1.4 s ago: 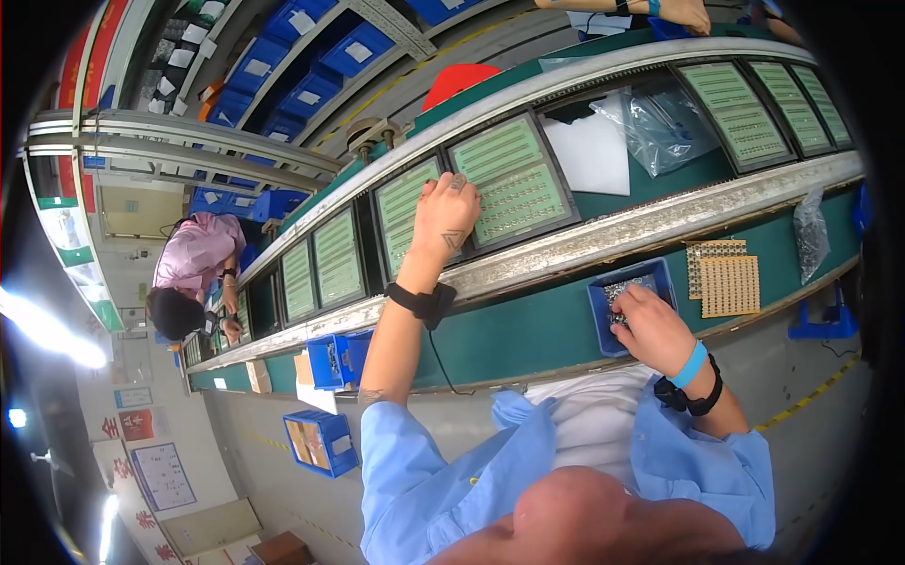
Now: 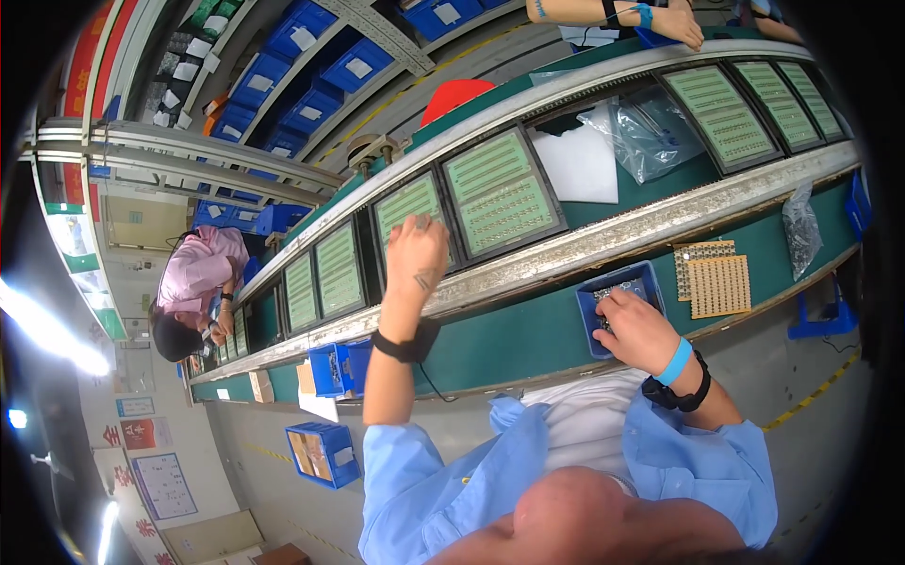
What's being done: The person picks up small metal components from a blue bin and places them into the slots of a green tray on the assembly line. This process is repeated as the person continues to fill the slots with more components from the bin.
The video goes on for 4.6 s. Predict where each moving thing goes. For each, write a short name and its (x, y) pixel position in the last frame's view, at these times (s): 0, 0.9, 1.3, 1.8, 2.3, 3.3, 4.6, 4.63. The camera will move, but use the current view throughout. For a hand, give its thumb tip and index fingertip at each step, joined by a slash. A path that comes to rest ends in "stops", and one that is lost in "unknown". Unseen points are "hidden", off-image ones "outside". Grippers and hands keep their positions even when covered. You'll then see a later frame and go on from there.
handful of small metal components: hidden hidden hidden (601, 297) (607, 307) (609, 318) hidden hidden
left hand: (449, 235)/(442, 237) (555, 303)/(563, 280) (586, 337)/(595, 316) (576, 334)/(583, 317) (582, 339)/(585, 321) (606, 312)/(603, 307) (591, 328)/(587, 319) (593, 326)/(588, 316)
right hand: (599, 337)/(604, 316) (618, 327)/(623, 295) (619, 319)/(610, 303) (614, 316)/(611, 300) (616, 321)/(616, 313) (596, 267)/(604, 296) (595, 327)/(583, 327) (598, 326)/(585, 327)

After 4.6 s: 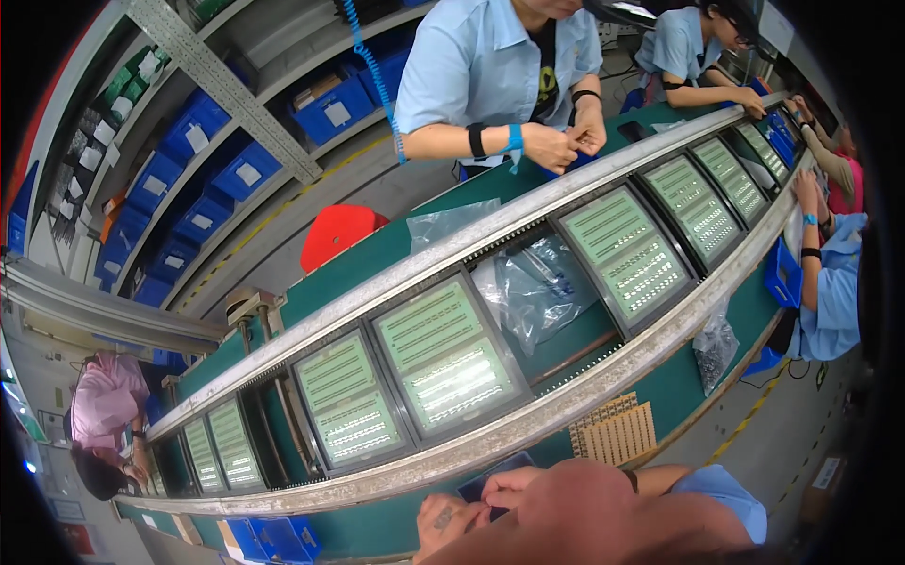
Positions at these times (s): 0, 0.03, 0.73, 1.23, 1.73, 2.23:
small metal component: hidden hidden hidden (486, 493) (486, 501) (343, 416)
left hand: (489, 505)/(482, 504) (490, 504)/(483, 502) (493, 505)/(483, 500) (484, 496)/(479, 495) (478, 506)/(474, 507) (334, 416)/(332, 414)
right hand: (492, 508)/(481, 504) (494, 508)/(483, 504) (491, 499)/(489, 493) (492, 493)/(494, 485) (492, 500)/(493, 495) (503, 469)/(514, 483)

